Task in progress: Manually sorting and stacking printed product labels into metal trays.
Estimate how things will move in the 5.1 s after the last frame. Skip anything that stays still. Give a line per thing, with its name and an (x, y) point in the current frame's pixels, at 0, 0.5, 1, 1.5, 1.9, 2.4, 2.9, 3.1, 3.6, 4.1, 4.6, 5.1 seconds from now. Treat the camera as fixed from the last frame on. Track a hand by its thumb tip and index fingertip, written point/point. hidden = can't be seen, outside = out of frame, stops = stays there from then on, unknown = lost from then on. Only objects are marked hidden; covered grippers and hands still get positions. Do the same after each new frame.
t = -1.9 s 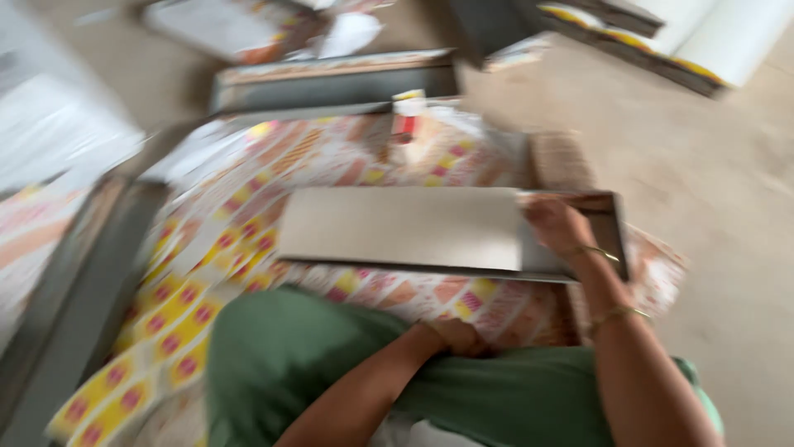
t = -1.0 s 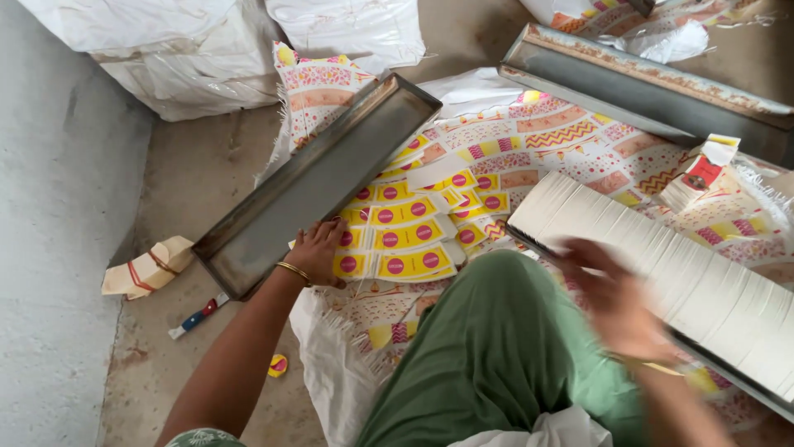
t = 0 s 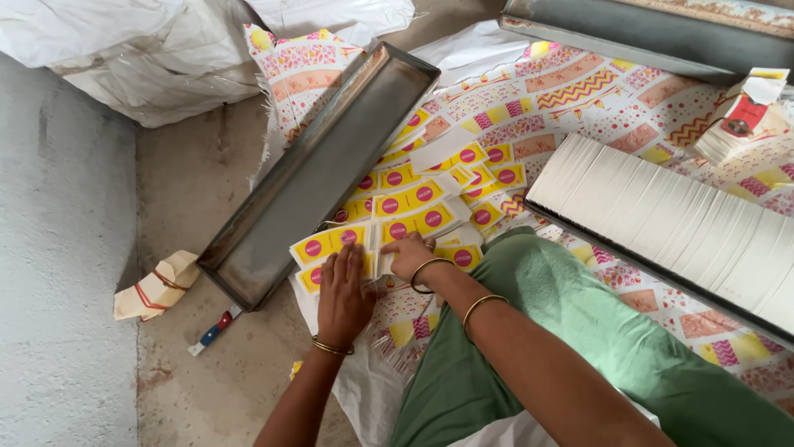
stack of yellow and pink labels: (333, 255) (333, 255) (333, 255) (333, 255) (333, 255) (333, 255) (333, 255) (333, 255) (333, 255) (333, 255) (333, 255) (352, 250)
long white string strands: hidden hidden hidden hidden (338, 220) (338, 220) (358, 211) (366, 207) (272, 204) (228, 344) (239, 359) (239, 359)
thin white paper strip: (376, 255) (375, 264) (388, 260) (414, 302) (319, 369) hidden hidden hidden hidden hidden hidden hidden
left hand: (376, 293)/(358, 245) (378, 280)/(353, 239) (362, 275)/(355, 242) (401, 304)/(371, 293) (256, 347)/(266, 342) (205, 407)/(204, 403) (346, 201)/(358, 197) (360, 212)/(366, 206) (169, 215)/(175, 220) (172, 397)/(168, 397) (358, 270)/(330, 213) (359, 288)/(346, 217)
right hand: (401, 268)/(381, 253) (392, 269)/(367, 251) (398, 250)/(386, 228) (413, 237)/(404, 222) (414, 236)/(407, 228) (349, 286)/(357, 291) (381, 308)/(385, 297) (388, 309)/(390, 305) (382, 304)/(384, 301) (378, 316)/(381, 310) (383, 292)/(381, 279) (378, 299)/(373, 280)

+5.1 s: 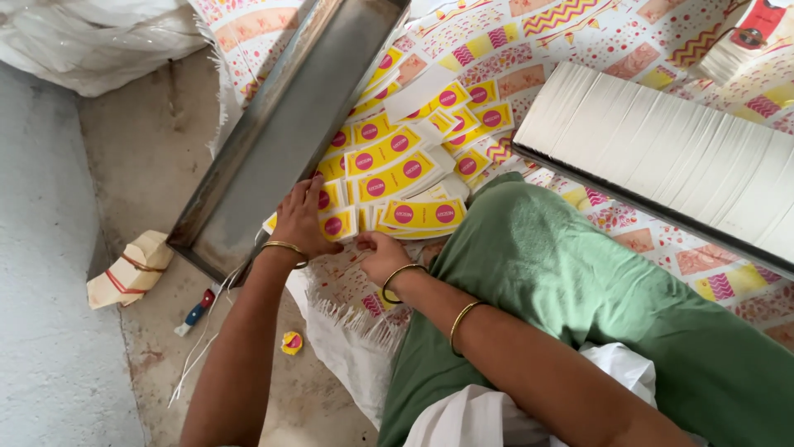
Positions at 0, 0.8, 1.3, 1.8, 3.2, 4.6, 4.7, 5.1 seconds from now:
stack of yellow and pink labels: (325, 214) (325, 209) (316, 226) (185, 250) (783, 347) outside (785, 353) (776, 343)
left hand: (342, 251)/(317, 178) (333, 243)/(316, 181) (352, 254)/(320, 194) (177, 248)/(185, 251) (710, 293)/(683, 285) (711, 300)/(663, 314) (695, 288)/(655, 305) (695, 307)/(663, 299)
right hand: (364, 260)/(357, 240) (354, 231)/(362, 204) (345, 223)/(344, 232) (372, 192)/(356, 207) (715, 296)/(721, 283) (730, 303)/(709, 279) (733, 295)/(700, 273) (719, 304)/(727, 283)

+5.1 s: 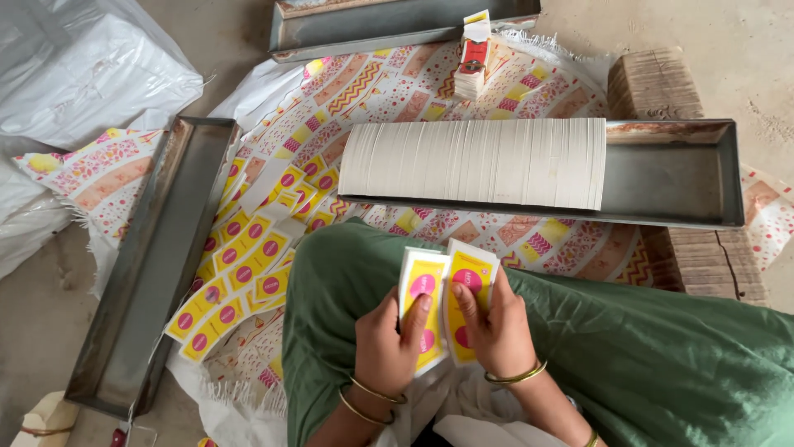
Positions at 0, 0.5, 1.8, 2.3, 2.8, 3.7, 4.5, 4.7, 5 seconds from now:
stack of yellow and pink labels: (448, 305) (438, 316) (322, 315) (304, 332) (327, 326) (305, 331) (555, 181) (643, 148) (602, 171)
left hand: (426, 298)/(419, 300) (407, 298)/(415, 309) (304, 326)/(308, 297) (244, 374)/(251, 329) (299, 294)/(295, 265) (228, 339)/(246, 295) (457, 207)/(450, 159) (545, 196)/(541, 163) (582, 203)/(576, 179)
right hand: (458, 288)/(466, 270) (462, 283)/(450, 267) (339, 328)/(311, 287) (324, 338)/(315, 309) (328, 350)/(325, 303) (344, 333)/(317, 305) (562, 185)/(570, 176) (657, 142)/(661, 152) (599, 162)/(619, 169)

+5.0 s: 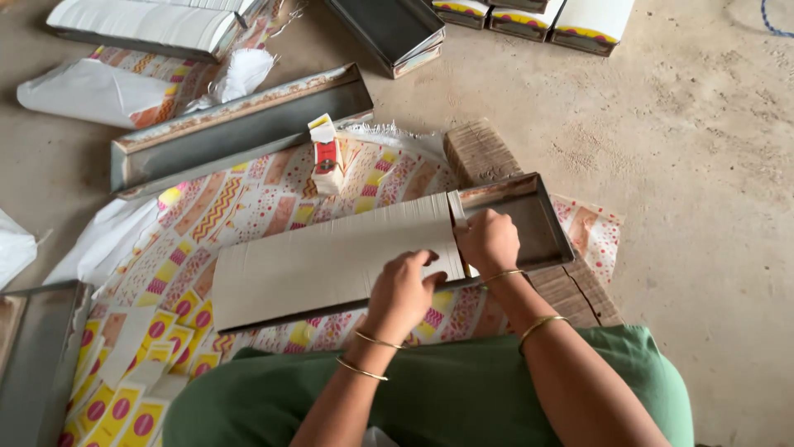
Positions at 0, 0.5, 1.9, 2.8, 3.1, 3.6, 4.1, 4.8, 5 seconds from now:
left hand: (443, 275)/(433, 254) (475, 281)/(461, 234) outside outside outside outside outside outside outside
right hand: (456, 226)/(475, 228) (479, 220)/(475, 217) (482, 233)/(487, 220) (113, 437)/(128, 429) outside (157, 446)/(178, 421) (154, 417)/(174, 377) outside outside

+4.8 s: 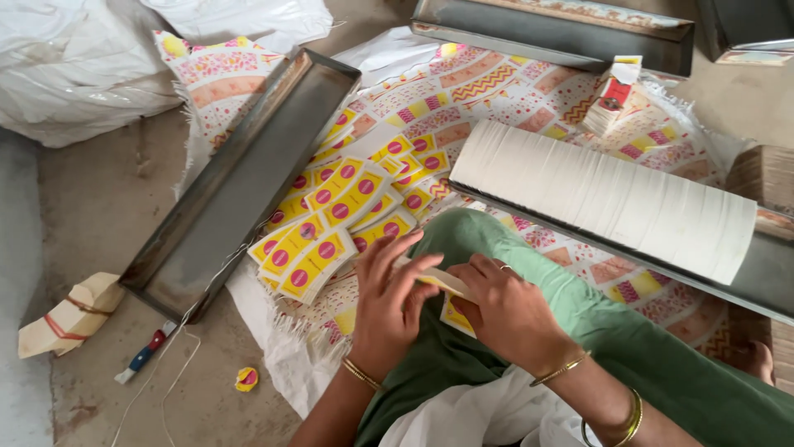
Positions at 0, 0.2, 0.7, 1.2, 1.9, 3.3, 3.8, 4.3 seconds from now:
stack of yellow and pink labels: (447, 293) (462, 280) (447, 279) (469, 294) (471, 292) (449, 298) (457, 291) (488, 306)
left hand: (431, 284)/(437, 256) (418, 265)/(417, 255) (411, 272)/(410, 255) (442, 283)/(404, 229) (424, 241)/(430, 223) (385, 304)/(392, 260) (385, 301)/(375, 240) (462, 269)/(461, 243)
right hand: (462, 306)/(453, 275) (478, 293)/(475, 263) (472, 300)/(493, 257) (473, 315)/(488, 262) (547, 334)/(564, 285) (476, 319)/(484, 285) (479, 310)/(489, 282) (557, 290)/(518, 268)

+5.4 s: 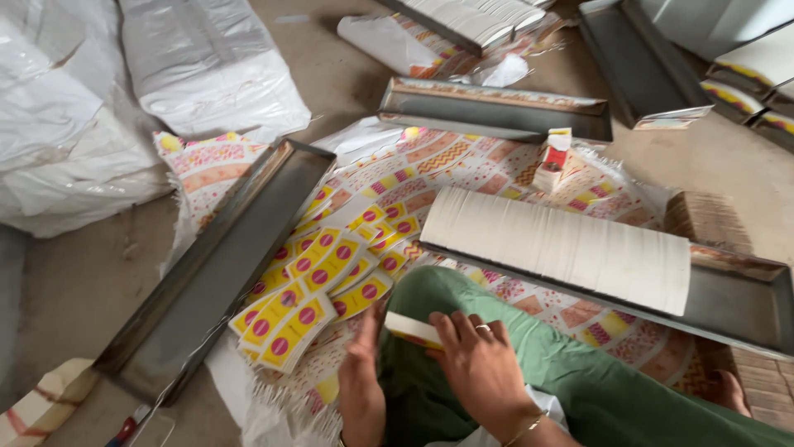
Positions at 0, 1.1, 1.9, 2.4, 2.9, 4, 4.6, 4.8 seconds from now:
stack of yellow and pink labels: (419, 332) (433, 332) (445, 346) (484, 317) (762, 260) (683, 269) (671, 272) (694, 281)
left hand: (350, 343)/(372, 305) (415, 312)/(410, 267) (439, 295)/(433, 278) (451, 302)/(473, 295) (651, 232)/(672, 192) (698, 303)/(703, 249) (651, 290)/(658, 240) (513, 234)/(503, 210)
right hand: (433, 352)/(438, 318) (436, 349)/(452, 333) (452, 371)/(458, 337) (498, 343)/(503, 319) (765, 263)/(771, 263) (682, 260)/(678, 248) (685, 266)/(670, 255) (698, 266)/(695, 255)

